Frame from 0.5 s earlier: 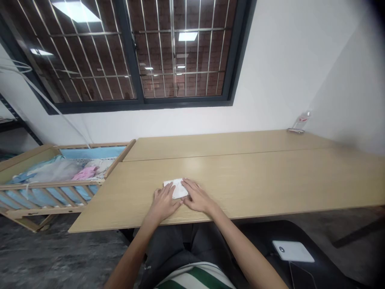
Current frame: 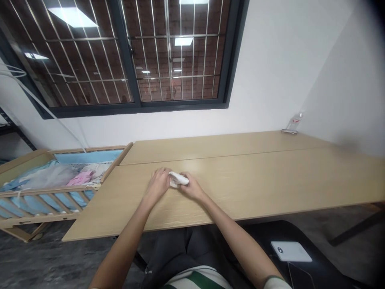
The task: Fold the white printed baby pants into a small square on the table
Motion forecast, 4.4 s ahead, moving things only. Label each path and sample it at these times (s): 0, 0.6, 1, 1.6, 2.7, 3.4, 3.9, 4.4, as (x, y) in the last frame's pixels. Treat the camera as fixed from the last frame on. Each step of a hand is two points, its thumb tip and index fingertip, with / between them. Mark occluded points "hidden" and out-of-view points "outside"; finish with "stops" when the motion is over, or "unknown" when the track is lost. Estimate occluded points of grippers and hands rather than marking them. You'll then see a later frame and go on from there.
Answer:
white printed baby pants: (178, 179) (180, 180) (180, 181) (179, 180) (179, 180) (175, 202) (125, 287) outside
left hand: (168, 176)/(172, 174) (174, 186)/(171, 183) (184, 197)/(180, 186) (189, 202)/(182, 187) (180, 194)/(177, 188) (168, 210)/(168, 214) unknown
right hand: (181, 185)/(179, 175) (183, 170)/(188, 164) (188, 169)/(189, 167) (184, 175)/(184, 168) (191, 165)/(189, 164) (175, 194)/(176, 190) (133, 279)/(140, 266) (140, 274)/(150, 265)

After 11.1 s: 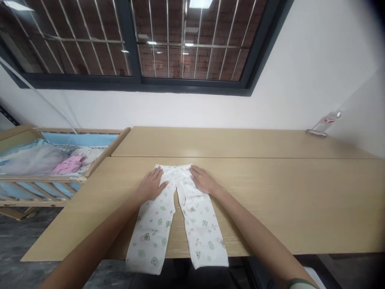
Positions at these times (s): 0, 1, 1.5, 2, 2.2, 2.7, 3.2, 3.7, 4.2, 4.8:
white printed baby pants: (176, 205) (177, 188) (173, 191) (174, 192) (172, 191) (157, 197) (153, 197) stops
left hand: (167, 182)/(164, 170) (189, 187)/(186, 183) (216, 225)/(211, 223) (208, 221)/(208, 227) (199, 215)/(197, 225) (147, 224)/(147, 236) (131, 232)/(130, 239) (148, 245)/(147, 229) (156, 251)/(156, 233) (157, 253)/(157, 235)
right hand: (192, 175)/(189, 168) (193, 157)/(194, 153) (190, 156)/(192, 156) (191, 156)/(193, 156) (189, 153)/(191, 153) (168, 152)/(171, 149) (160, 155)/(160, 153) (134, 209)/(126, 194) (146, 210)/(140, 194) (157, 169)/(156, 160)

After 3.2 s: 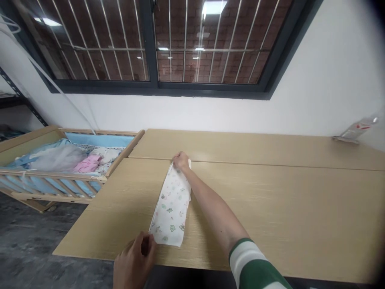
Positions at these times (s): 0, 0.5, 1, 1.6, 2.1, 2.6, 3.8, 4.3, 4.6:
white printed baby pants: (172, 203) (177, 203) (177, 203) (177, 203) (191, 208) (194, 210) (200, 219) (192, 192) (192, 193)
left hand: (151, 238)/(149, 246) (170, 254)/(169, 237) (177, 262)/(178, 242) (177, 264)/(179, 244) (198, 266)/(197, 246) (183, 258)/(189, 251) (180, 247)/(187, 244) (186, 173)/(185, 170) (188, 178)/(186, 173)
right hand: (175, 160)/(175, 157) (156, 214)/(147, 199) (166, 216)/(158, 199) (174, 174)/(171, 164) (189, 174)/(182, 166) (202, 239)/(192, 231) (219, 254)/(213, 238) (201, 175)/(202, 168) (201, 175)/(201, 167)

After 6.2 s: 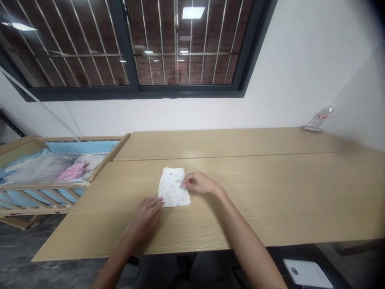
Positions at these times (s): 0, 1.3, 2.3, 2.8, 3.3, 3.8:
white printed baby pants: (174, 188) (173, 175) (173, 174) (173, 174) (175, 174) (174, 181)
left hand: (160, 208)/(164, 205) (163, 174)/(161, 176) (173, 181)/(165, 168) (170, 183)/(168, 170) (168, 175)/(165, 170) (168, 185)/(166, 178)
right hand: (182, 185)/(181, 186) (182, 171)/(185, 168) (177, 178)/(182, 165) (179, 182)/(177, 168) (182, 166)/(187, 160) (178, 173)/(181, 169)

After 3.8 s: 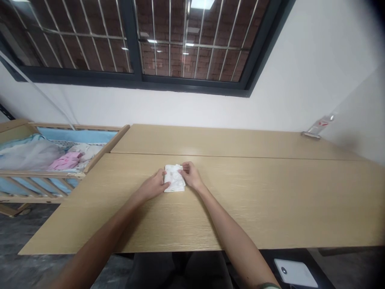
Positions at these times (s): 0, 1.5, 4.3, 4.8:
white printed baby pants: (174, 178) (174, 177) hidden (42, 283)
left hand: (169, 182)/(166, 174) (182, 204)/(176, 189) unknown
right hand: (179, 170)/(182, 166) (178, 168)/(177, 160) unknown

